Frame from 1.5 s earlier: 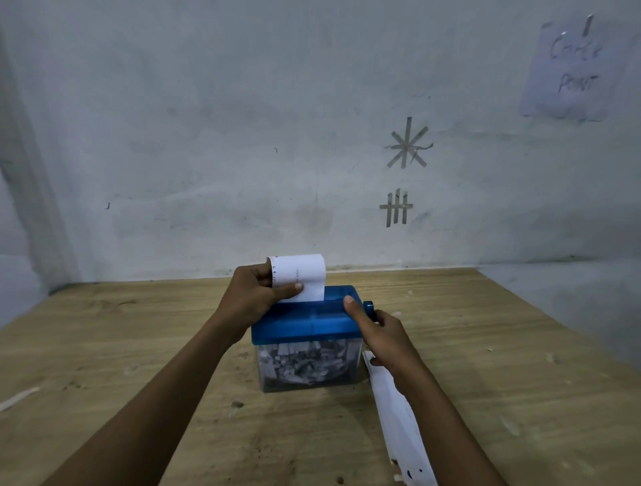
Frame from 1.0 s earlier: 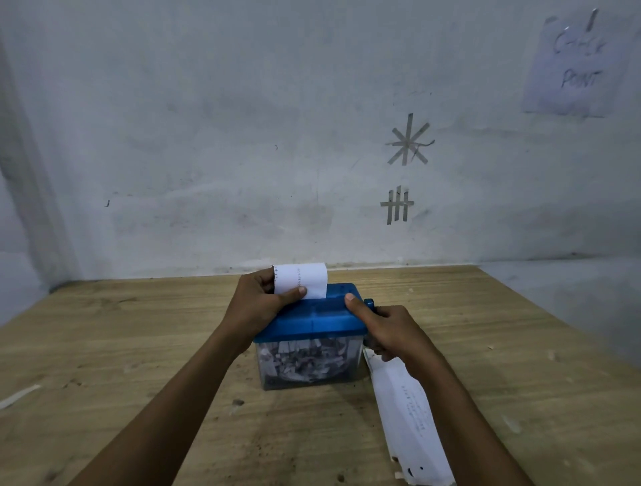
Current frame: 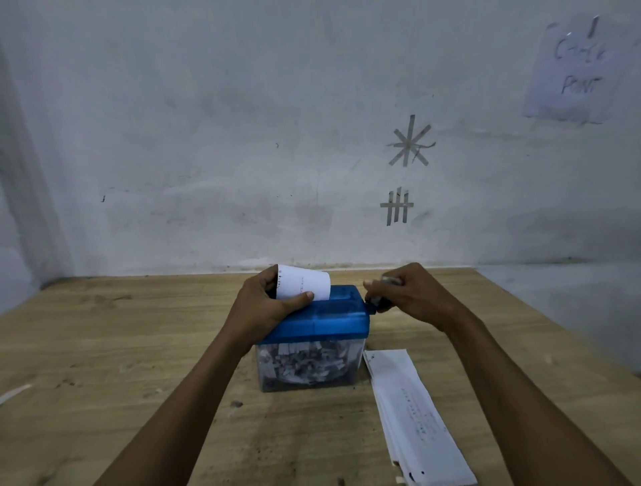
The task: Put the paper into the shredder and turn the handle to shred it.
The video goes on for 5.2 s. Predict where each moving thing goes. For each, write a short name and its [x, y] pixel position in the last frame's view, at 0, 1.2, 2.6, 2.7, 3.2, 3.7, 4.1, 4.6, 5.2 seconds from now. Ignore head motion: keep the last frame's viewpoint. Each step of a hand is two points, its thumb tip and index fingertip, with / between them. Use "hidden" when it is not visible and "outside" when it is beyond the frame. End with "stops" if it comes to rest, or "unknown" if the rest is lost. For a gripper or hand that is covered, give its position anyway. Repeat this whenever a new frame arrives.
shredder crank handle: [379, 301] [381, 323] [381, 319] [381, 307] [378, 313] [378, 325] [379, 332] [381, 310] [383, 325]
white paper strip with printed text: [303, 283] [308, 274] [312, 274] [313, 279] [316, 286] [315, 287] [314, 291] [315, 291] [316, 301]
left hand: [311, 295]/[300, 274] [326, 314]/[295, 288] [329, 314]/[299, 296] [328, 318]/[301, 297] [335, 325]/[309, 294] [342, 313]/[311, 293] [340, 313]/[313, 286] [341, 319]/[315, 294] [341, 321]/[317, 289]
right hand: [363, 281]/[369, 300] [373, 316]/[375, 326] [381, 299]/[389, 329] [385, 268]/[388, 294] [363, 287]/[366, 297] [364, 312]/[360, 324] [387, 324]/[383, 354] [409, 259]/[394, 296] [359, 301]/[355, 314]

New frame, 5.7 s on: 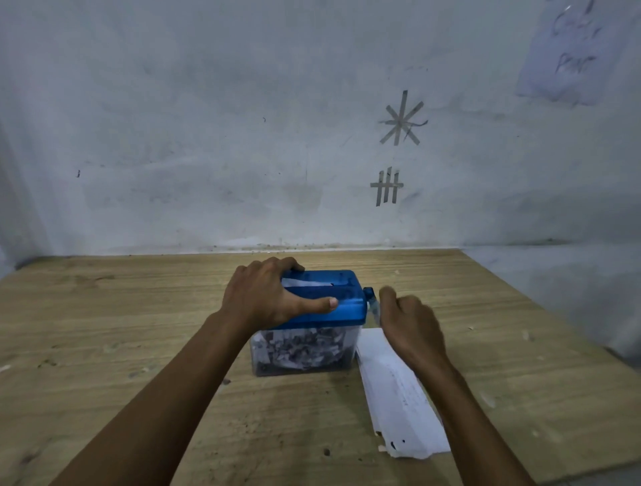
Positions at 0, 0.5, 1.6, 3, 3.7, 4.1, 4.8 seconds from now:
shredder crank handle: [374, 306] [373, 286] [367, 307] [373, 318] stops
white paper strip with handwriting: [399, 397] [399, 397] [399, 397] [411, 393] [413, 388] [415, 375] [426, 324]
left hand: [335, 298]/[305, 274] [331, 303]/[307, 274] [329, 304]/[309, 265] [429, 454]/[414, 387] [420, 415]/[417, 420] [421, 397]/[420, 414] [405, 321]/[420, 300]
right hand: [386, 287]/[382, 325] [405, 230]/[387, 276] [363, 306]/[359, 312] [445, 338]/[433, 358] [449, 341]/[437, 360] [449, 341]/[437, 361] [462, 336]/[444, 349]

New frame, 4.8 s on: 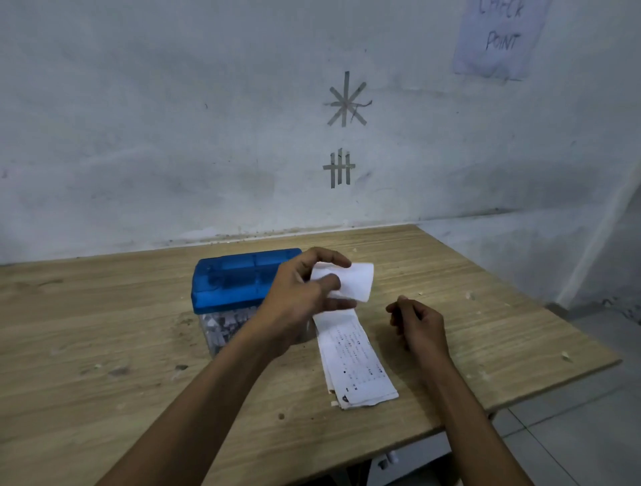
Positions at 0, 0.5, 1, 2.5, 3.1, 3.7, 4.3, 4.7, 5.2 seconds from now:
shredder crank handle: [318, 289] [318, 289] [315, 270] [318, 252] [318, 282] [322, 259] [324, 286] [324, 288] [321, 257]
white paper strip with handwriting: [344, 282] [266, 200] [247, 247] [248, 254] [244, 255] [257, 237] [249, 235] [253, 234] [251, 245]
left hand: [339, 286]/[349, 265] [252, 218]/[248, 210] [234, 258]/[210, 241] [266, 270]/[221, 227] [273, 273]/[215, 228] [275, 285]/[227, 227] [277, 279]/[223, 245] [278, 273]/[240, 249] [276, 279]/[247, 252]
right hand: [401, 297]/[386, 312] [333, 255]/[329, 288] [298, 257]/[318, 295] [303, 223]/[310, 249] [312, 286]/[309, 292] [320, 206]/[321, 232] [312, 282]/[306, 290] [331, 286]/[324, 309] [324, 216]/[314, 234]

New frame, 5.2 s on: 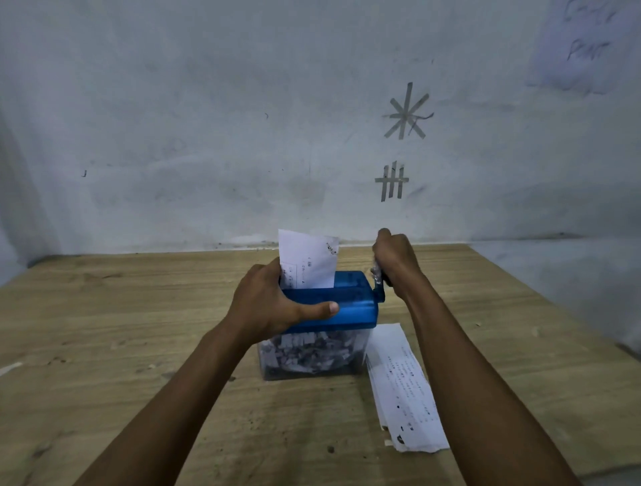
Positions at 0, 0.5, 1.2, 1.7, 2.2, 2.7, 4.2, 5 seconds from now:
shredder crank handle: [378, 279] [352, 285] [344, 300] [352, 277] [355, 293] [343, 294] [354, 312] [401, 320]
white paper strip with handwriting: [307, 261] [287, 257] [285, 269] [290, 274] [288, 275] [292, 276] hidden hidden
calendar paper strip with black label: [404, 388] [404, 388] [404, 388] [404, 388] [404, 388] [404, 388] [404, 388] [417, 389]
left hand: [340, 303]/[305, 269] [317, 287]/[290, 260] [310, 283]/[281, 273] [313, 294]/[282, 275] [314, 287]/[281, 267] [315, 285]/[283, 267] [311, 291]/[278, 274] [430, 449]/[417, 375]
right hand: [385, 236]/[374, 254] [347, 271]/[342, 275] [373, 286]/[375, 329] [364, 231]/[356, 248] [347, 291]/[343, 298] [385, 267]/[375, 306] [374, 298]/[367, 324] [449, 332]/[444, 350]

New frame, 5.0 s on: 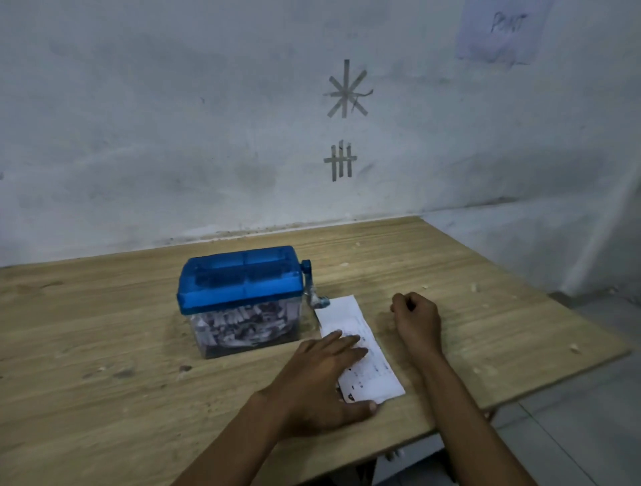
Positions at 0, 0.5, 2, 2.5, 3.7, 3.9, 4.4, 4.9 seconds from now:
shredder crank handle: [311, 288] [311, 288] [311, 288] [311, 288] [295, 295] [291, 266] [291, 261] [296, 255]
calendar paper strip with black label: [361, 351] [360, 343] [358, 332] [370, 294] [229, 231] [232, 246] stops
left hand: [379, 402]/[368, 341] [370, 369]/[373, 369] [346, 338]/[362, 342] [356, 285]/[366, 249] [230, 243]/[227, 234] [229, 252]/[228, 250] [232, 259]/[230, 250] [252, 261]/[228, 248]
right hand: [398, 299]/[395, 316] [398, 301]/[398, 319] [367, 369]/[382, 336] [364, 372]/[379, 339] [296, 255]/[318, 295] [289, 259]/[315, 296] [290, 256]/[305, 262] [288, 246]/[308, 261]

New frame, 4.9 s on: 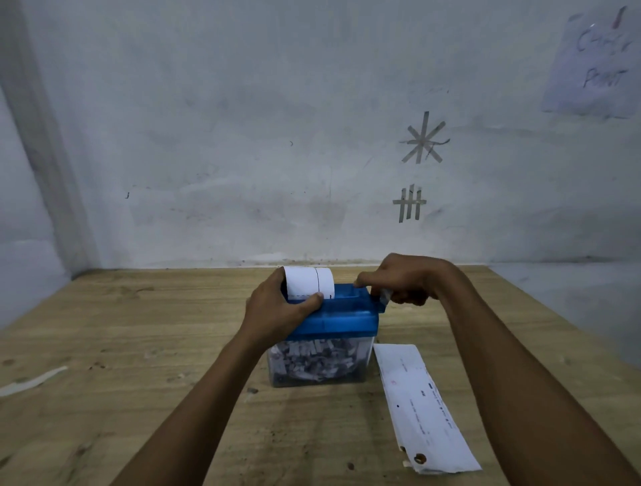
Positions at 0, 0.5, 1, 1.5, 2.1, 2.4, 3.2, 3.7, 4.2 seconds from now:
shredder crank handle: [384, 299] [379, 302] [376, 328] [373, 297] [377, 318] [383, 319] [378, 313] [379, 344] [381, 302]
calendar paper strip with black label: [309, 283] [311, 284] [311, 283] [313, 257] [308, 262] [308, 268] [308, 281] [311, 281] [313, 290]
left hand: [324, 295]/[301, 279] [329, 302]/[302, 281] [340, 308]/[302, 280] [336, 311]/[305, 278] [338, 306]/[304, 271] [338, 304]/[300, 277] [338, 310]/[306, 278] [340, 306]/[305, 284] [338, 308]/[302, 296]
right hand: [359, 284]/[376, 301] [364, 280]/[368, 299] [381, 335]/[373, 351] [392, 245]/[386, 275] [365, 322]/[358, 330] [396, 310]/[391, 343] [360, 309]/[357, 316] [384, 299]/[379, 349] [390, 236]/[389, 280]

